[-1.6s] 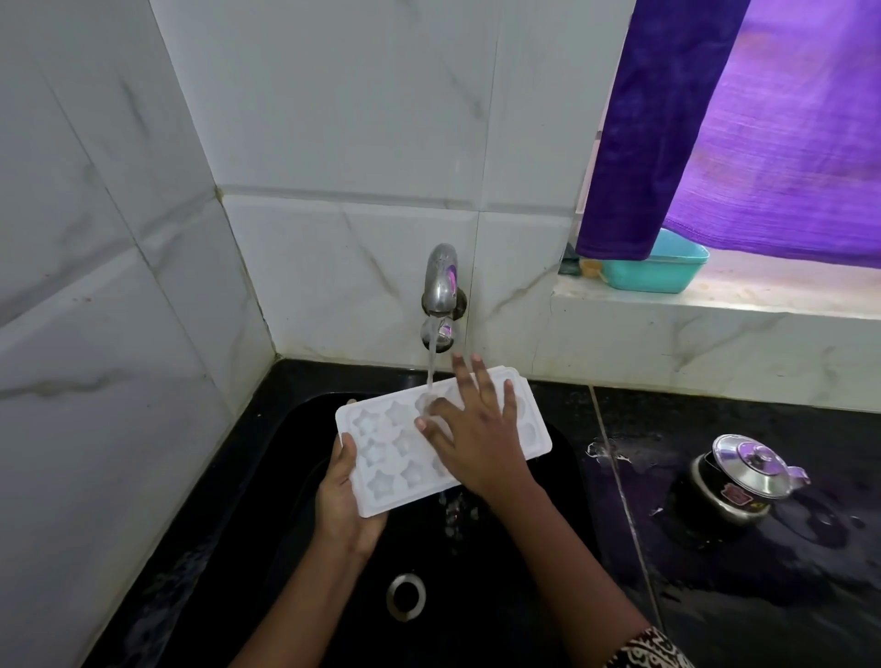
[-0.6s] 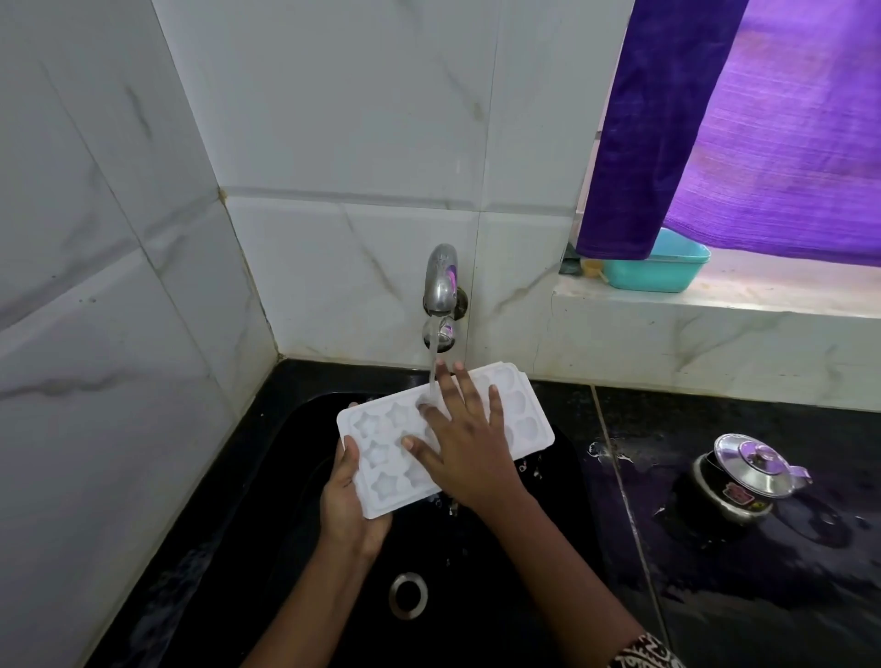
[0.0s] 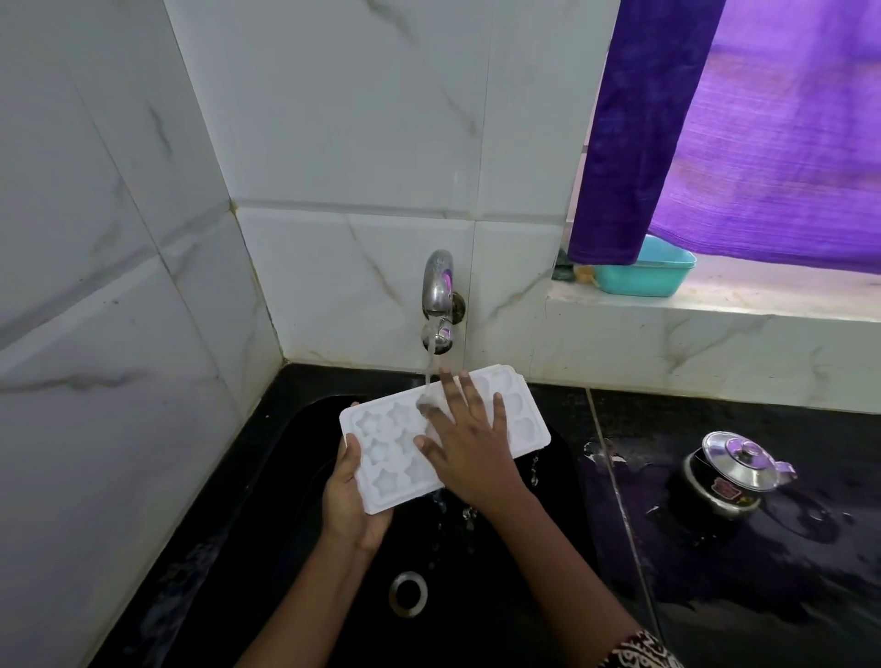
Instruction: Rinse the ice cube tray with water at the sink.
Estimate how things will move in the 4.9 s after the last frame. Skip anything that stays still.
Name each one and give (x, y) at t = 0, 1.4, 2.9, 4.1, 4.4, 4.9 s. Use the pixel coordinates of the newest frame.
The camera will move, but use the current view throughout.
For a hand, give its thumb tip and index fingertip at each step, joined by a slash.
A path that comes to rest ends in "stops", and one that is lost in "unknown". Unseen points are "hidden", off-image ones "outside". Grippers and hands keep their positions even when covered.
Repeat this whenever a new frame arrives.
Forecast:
white ice cube tray: (445, 438) (430, 410) (428, 427) (426, 417) (419, 423) (429, 419)
left hand: (356, 432)/(377, 416) (357, 397)/(397, 393) (352, 412)/(392, 407) (342, 408)/(378, 401) (339, 417)/(377, 409) (353, 413)/(390, 405)
right hand: (417, 432)/(422, 401) (394, 421)/(419, 410) (403, 430)/(422, 424) (449, 422)/(449, 402) (424, 457)/(422, 441) (404, 446)/(423, 445)

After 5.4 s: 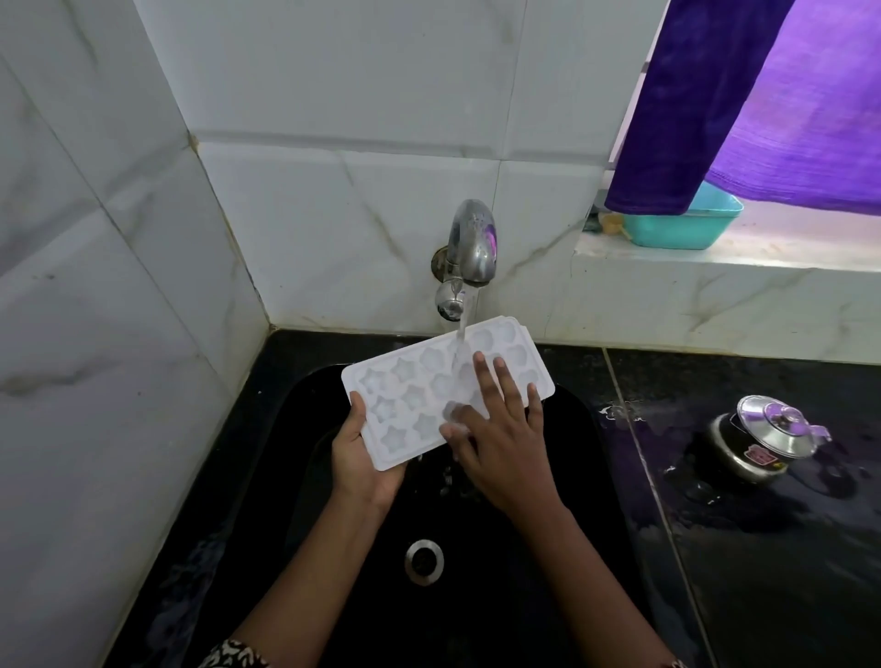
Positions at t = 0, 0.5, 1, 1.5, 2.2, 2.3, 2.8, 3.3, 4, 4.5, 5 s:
white ice cube tray: (447, 391) (440, 395) (445, 393) (446, 399) (465, 410) (472, 409) (492, 422) (489, 416) (495, 432) (488, 430) (490, 422)
left hand: (364, 387)/(403, 376) (354, 389)/(393, 379) (362, 392)/(402, 381) (367, 396)/(408, 385) (379, 403)/(419, 393) (385, 400)/(424, 392) (407, 409)/(446, 400) (400, 404)/(441, 394) (407, 416)/(448, 408) (400, 414)/(445, 406) (401, 411)/(441, 401)
right hand: (445, 424)/(457, 419) (429, 442)/(442, 416) (424, 433)/(442, 420) (440, 427)/(450, 424) (473, 434)/(470, 434) (469, 434)/(473, 423) (431, 408)/(445, 402) (419, 418)/(436, 394) (436, 407)/(449, 408) (433, 423)/(442, 408) (419, 419)/(434, 399)

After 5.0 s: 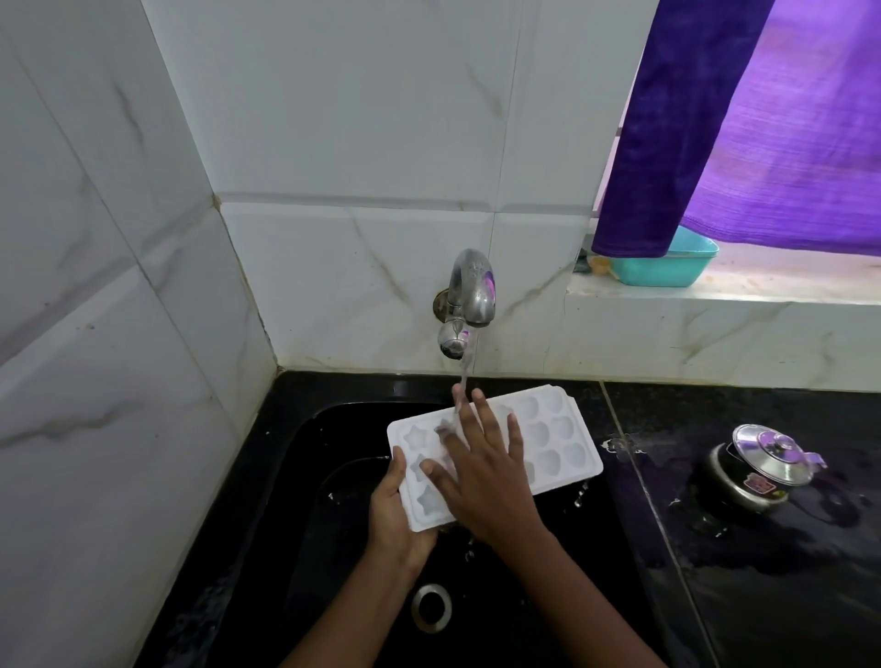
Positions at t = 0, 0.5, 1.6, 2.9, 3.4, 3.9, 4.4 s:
white ice cube tray: (494, 456) (511, 459) (499, 440) (491, 442) (485, 440) (482, 438) (489, 441)
left hand: (409, 447)/(446, 436) (424, 446)/(464, 437) (414, 430)/(453, 422) (409, 432)/(446, 424) (402, 431)/(441, 423) (401, 428)/(441, 419) (407, 434)/(444, 424)
right hand: (426, 454)/(440, 434) (445, 439)/(458, 436) (443, 468)/(451, 441) (446, 451)/(456, 449) (442, 450)/(448, 444) (435, 464)/(443, 441) (433, 468)/(449, 456)

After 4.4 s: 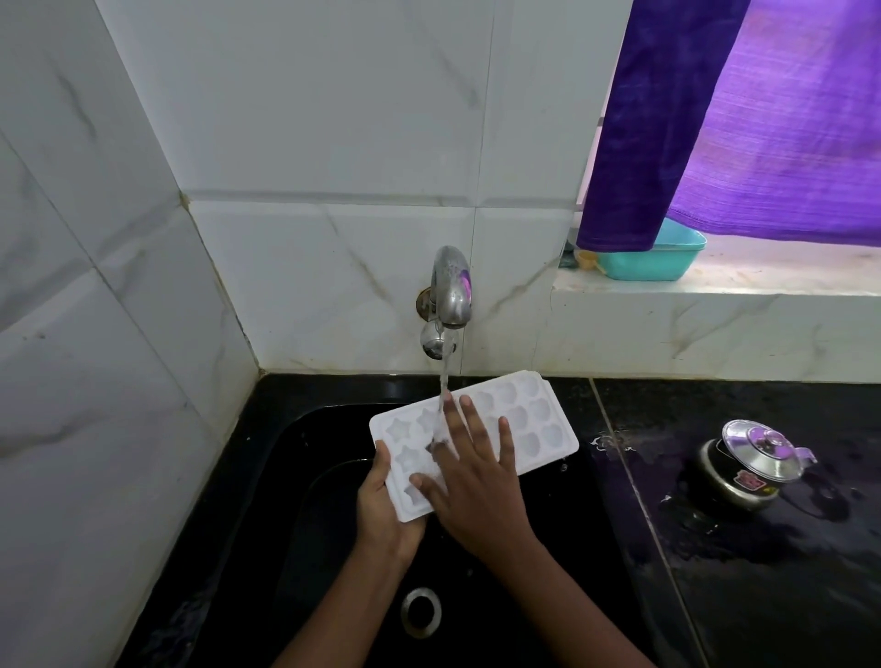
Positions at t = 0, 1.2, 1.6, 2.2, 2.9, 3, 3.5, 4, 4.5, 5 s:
white ice cube tray: (474, 443) (467, 431) (459, 425) (461, 424) (458, 436) (464, 433) (463, 441) (491, 448) (518, 464) (517, 459)
left hand: (388, 439)/(427, 427) (381, 427)/(424, 417) (378, 425)/(418, 415) (381, 423)/(424, 412) (377, 431)/(417, 418) (385, 431)/(422, 419) (379, 434)/(418, 424) (401, 440)/(438, 433) (423, 448)/(455, 438) (424, 441)/(448, 427)
right hand: (415, 474)/(433, 461) (430, 482)/(444, 470) (416, 484)/(433, 466) (418, 485)/(434, 464) (429, 487)/(437, 472) (428, 479)/(440, 472) (432, 486)/(440, 481) (465, 471)/(466, 457) (429, 450)/(436, 447) (427, 448)/(434, 438)

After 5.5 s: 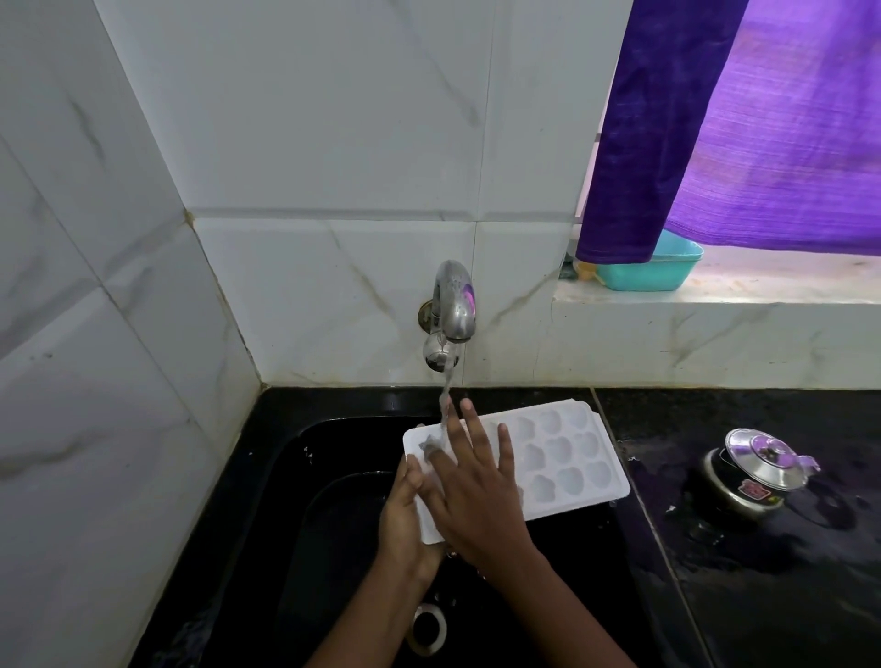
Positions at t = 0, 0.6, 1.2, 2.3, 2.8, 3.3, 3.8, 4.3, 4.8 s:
white ice cube tray: (515, 468) (522, 472) (524, 475) (509, 449) (503, 441) (508, 450) (496, 451) (505, 452) (492, 431)
left hand: (419, 458)/(444, 445) (428, 457)/(456, 442) (431, 461)/(457, 448) (421, 437)/(452, 427) (416, 433)/(450, 420) (420, 441)/(449, 428) (411, 437)/(443, 427) (413, 443)/(447, 436) (408, 427)/(446, 419)
right hand: (421, 464)/(430, 451) (425, 462)/(437, 449) (429, 463)/(441, 454) (426, 478)/(437, 462) (418, 474)/(427, 459) (426, 467)/(436, 472) (420, 483)/(421, 457) (449, 477)/(445, 460) (430, 500)/(434, 483)

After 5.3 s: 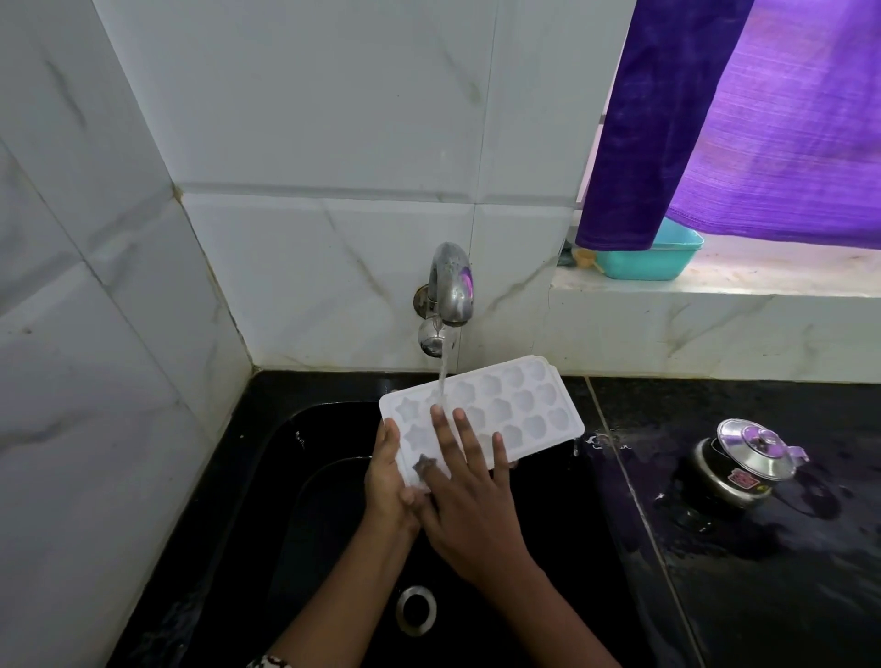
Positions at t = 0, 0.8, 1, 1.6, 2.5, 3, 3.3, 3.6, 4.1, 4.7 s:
white ice cube tray: (480, 423) (480, 433) (477, 437) (472, 447) (440, 488) (442, 488) (437, 501) (438, 500) (424, 513) (495, 495)
left hand: (398, 420)/(437, 411) (401, 431)/(436, 420) (396, 434)/(432, 422) (389, 445)/(423, 433) (354, 485)/(381, 470) (363, 488)/(390, 470) (358, 499)/(382, 488) (358, 504)/(384, 480) (334, 522)/(364, 519) (405, 490)/(449, 493)
right hand: (410, 488)/(420, 483) (421, 488)/(424, 485) (422, 492)/(420, 478) (414, 500)/(414, 491) (476, 460)/(492, 416) (372, 508)/(381, 454) (438, 472)/(467, 432) (362, 526)/(361, 476) (489, 466)/(486, 461) (550, 499)/(536, 472)

